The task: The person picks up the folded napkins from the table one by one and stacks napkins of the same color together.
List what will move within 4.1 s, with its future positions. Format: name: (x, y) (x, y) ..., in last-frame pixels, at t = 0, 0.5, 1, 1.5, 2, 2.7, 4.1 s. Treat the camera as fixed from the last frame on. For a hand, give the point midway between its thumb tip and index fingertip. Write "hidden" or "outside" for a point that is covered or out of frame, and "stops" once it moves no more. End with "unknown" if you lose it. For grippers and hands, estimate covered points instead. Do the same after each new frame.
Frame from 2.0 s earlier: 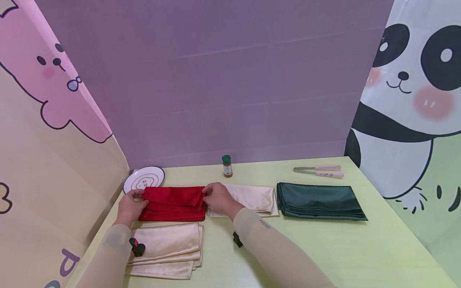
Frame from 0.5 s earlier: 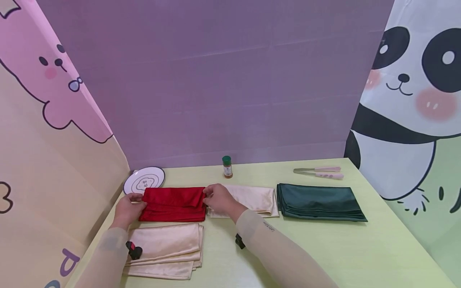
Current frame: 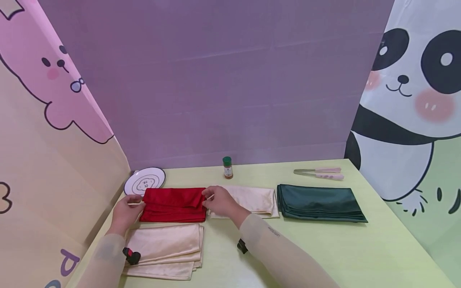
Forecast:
left hand: (156, 199) (156, 200) (156, 207) (149, 215) (149, 221) (149, 228) (153, 224)
right hand: (213, 197) (213, 201) (209, 212) (207, 223) (208, 229) (209, 228) (213, 232)

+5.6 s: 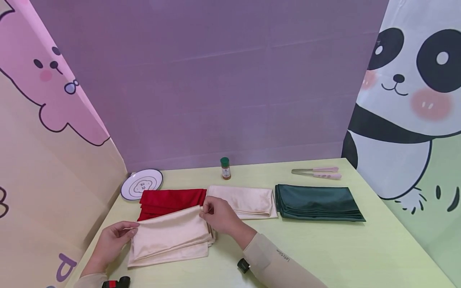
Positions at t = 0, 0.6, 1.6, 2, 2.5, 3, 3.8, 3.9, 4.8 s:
folded cream satin napkin: (171, 238) (172, 234) (172, 234) (172, 234) (172, 233) (173, 233) (174, 227) (175, 226) (182, 218)
left hand: (151, 224) (154, 227) (155, 228) (155, 227) (155, 226) (155, 226) (155, 220) (155, 220) (162, 211)
right hand: (213, 211) (211, 210) (210, 214) (210, 213) (209, 213) (209, 213) (211, 207) (211, 207) (222, 201)

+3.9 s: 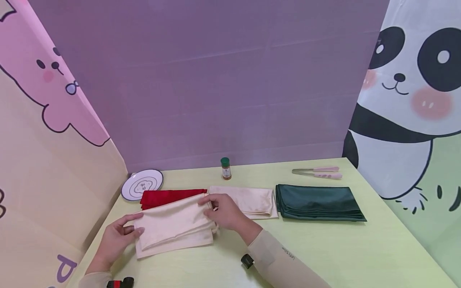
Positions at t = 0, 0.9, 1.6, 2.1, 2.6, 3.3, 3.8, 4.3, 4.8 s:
folded cream satin napkin: (175, 226) (182, 218) (196, 206) (208, 198) (216, 191) (226, 185) (231, 182) (233, 180) (235, 181)
left hand: (156, 220) (162, 211) (175, 198) (184, 189) (193, 183) (203, 177) (209, 175) stops
right hand: (211, 207) (222, 201) (238, 191) (247, 182) (256, 176) (266, 171) (270, 169) stops

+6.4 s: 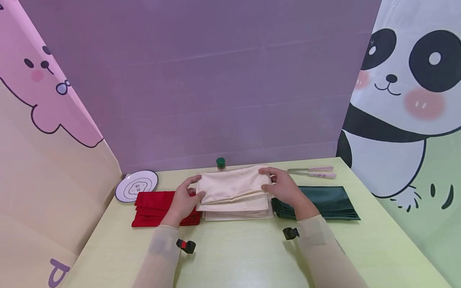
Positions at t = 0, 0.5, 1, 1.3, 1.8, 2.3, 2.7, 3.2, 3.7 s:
folded cream satin napkin: (233, 190) (235, 194) (235, 198) (235, 199) stops
left hand: (213, 183) (216, 187) (218, 190) (218, 192) (219, 193) stops
right hand: (267, 177) (269, 181) (269, 186) (269, 188) (270, 190) stops

